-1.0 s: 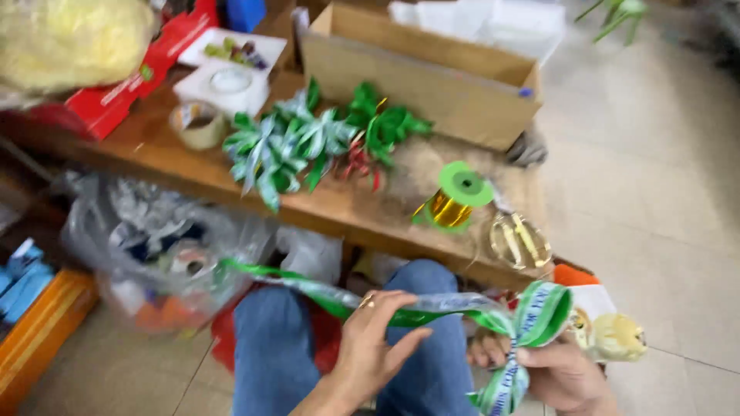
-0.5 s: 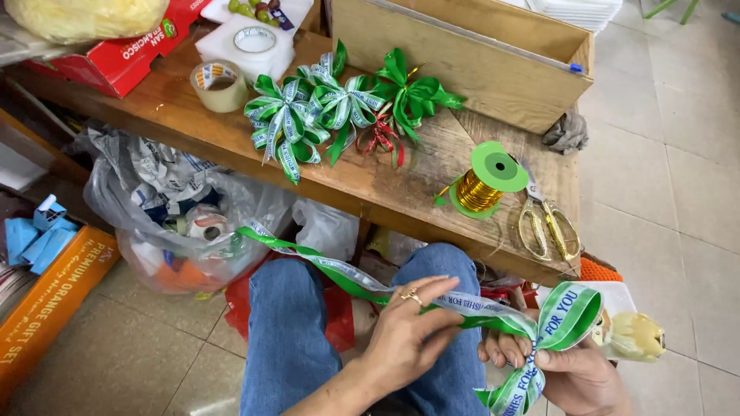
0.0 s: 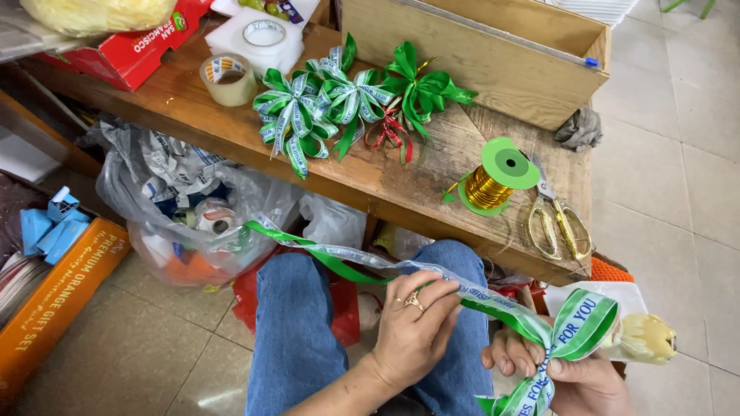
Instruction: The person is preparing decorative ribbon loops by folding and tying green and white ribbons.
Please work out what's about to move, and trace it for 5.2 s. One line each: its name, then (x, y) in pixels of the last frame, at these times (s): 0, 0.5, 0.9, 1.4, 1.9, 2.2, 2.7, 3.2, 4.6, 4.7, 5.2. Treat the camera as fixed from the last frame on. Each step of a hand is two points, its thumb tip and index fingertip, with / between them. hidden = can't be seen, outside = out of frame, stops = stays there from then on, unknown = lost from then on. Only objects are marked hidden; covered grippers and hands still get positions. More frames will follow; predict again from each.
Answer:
green and white printed ribbon bow with long tail: (546, 354) (553, 352) (529, 359) (541, 358) (538, 367) (534, 377) (544, 381) (531, 373) (444, 333) (445, 331) (443, 315)
left hand: (458, 304)/(458, 296) (422, 284)/(429, 272) (406, 286)/(421, 273) (422, 320)/(420, 297) (436, 323)/(438, 316) (440, 332)/(449, 323) (437, 336)/(444, 319) (418, 299)/(416, 287) (418, 323)/(428, 290) (417, 317)/(426, 281) (421, 312)/(427, 274)
right hand: (550, 358)/(540, 366) (553, 361)/(540, 365) (530, 365)/(516, 339) (541, 362)/(525, 368) (537, 366)/(525, 373) (534, 380)/(522, 381) (545, 385)/(532, 390) (525, 382)/(516, 375) (442, 340)/(427, 290) (444, 339)/(431, 309) (446, 320)/(440, 306)

